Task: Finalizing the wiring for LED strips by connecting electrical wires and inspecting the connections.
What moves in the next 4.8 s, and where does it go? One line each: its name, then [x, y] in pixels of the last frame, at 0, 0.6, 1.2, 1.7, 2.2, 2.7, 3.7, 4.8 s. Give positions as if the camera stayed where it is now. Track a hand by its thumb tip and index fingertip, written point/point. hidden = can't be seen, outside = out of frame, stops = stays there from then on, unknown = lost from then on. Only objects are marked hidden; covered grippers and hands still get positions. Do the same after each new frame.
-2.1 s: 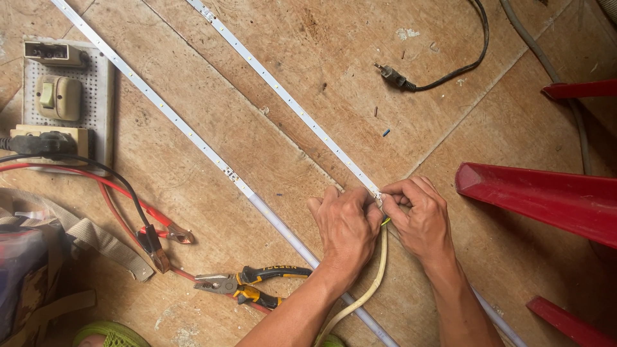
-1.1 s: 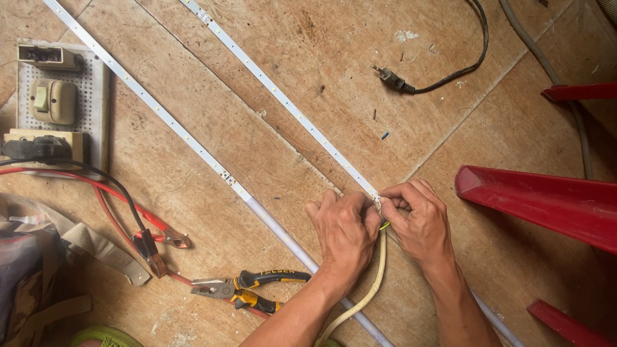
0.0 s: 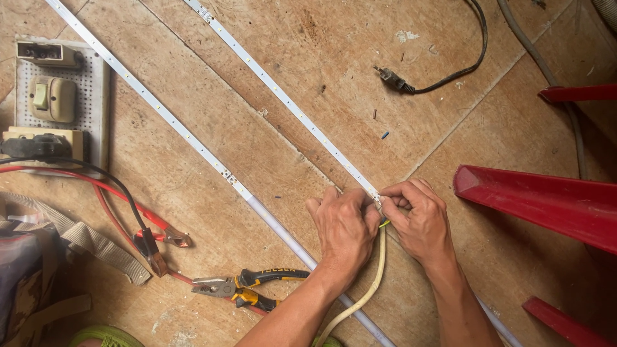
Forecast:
cream electrical cable with stripped wires: [377, 280] outside outside [342, 345] [285, 280] [272, 256] [274, 251] [275, 249]
left hand: [372, 207]/[369, 213] [393, 290]/[390, 281] [319, 315]/[316, 318] [291, 273]/[291, 266] [213, 201]/[219, 196] [216, 190]/[220, 189] [221, 190]/[225, 191] [221, 189]/[226, 191]
right hand: [381, 198]/[381, 195] [469, 278]/[455, 264] [334, 307]/[340, 287] [300, 262]/[305, 251] [228, 184]/[233, 176] [230, 171]/[232, 171] [237, 168]/[240, 172] [236, 170]/[241, 173]

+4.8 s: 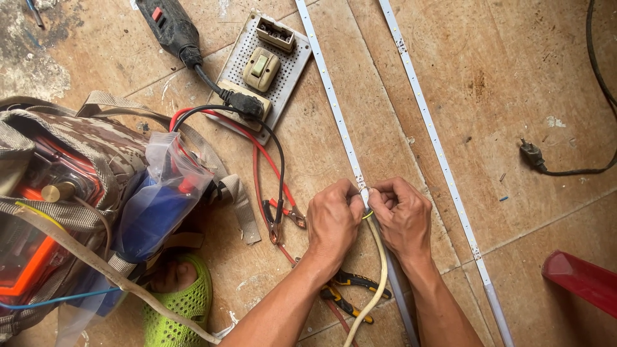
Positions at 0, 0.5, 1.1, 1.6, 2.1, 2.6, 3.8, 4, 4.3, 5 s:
left hand: [355, 201]/[357, 204] [357, 201]/[358, 203] [355, 202]/[358, 203] [352, 200]/[358, 199] [352, 199]/[357, 198] [353, 196]/[357, 198] [356, 195]/[356, 199] [355, 194]/[355, 199] [353, 193]/[356, 199] [359, 189]/[354, 198]

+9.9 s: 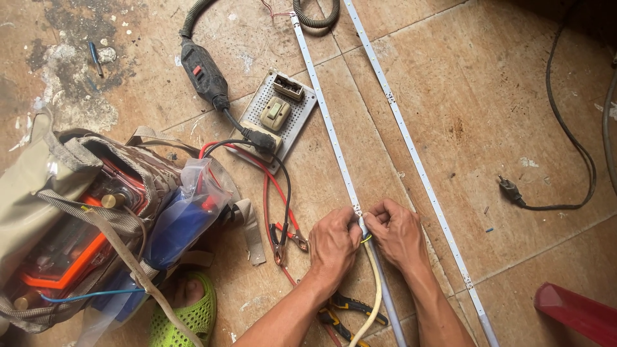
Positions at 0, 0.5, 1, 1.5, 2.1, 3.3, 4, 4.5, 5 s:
cream electrical cable with stripped wires: [378, 294] [378, 295] [385, 303] outside outside outside outside outside outside
black alligator clip with lead: [279, 243] [279, 243] [279, 243] [279, 243] [279, 243] [279, 243] [279, 243] [286, 241] [276, 273]
left hand: [361, 217]/[353, 226] [357, 219]/[354, 227] [353, 234]/[347, 214] [363, 283]/[360, 276] [302, 268]/[306, 253] [305, 299]/[300, 273] [272, 245]/[267, 239] [302, 250]/[279, 218] [264, 293]/[267, 278]
right hand: [367, 217]/[371, 220] [367, 217]/[371, 220] [372, 234]/[373, 227] [390, 296]/[402, 287] [321, 280]/[327, 275] [316, 328]/[324, 324] [322, 335]/[330, 327] [322, 331]/[330, 323] [322, 330]/[329, 322]

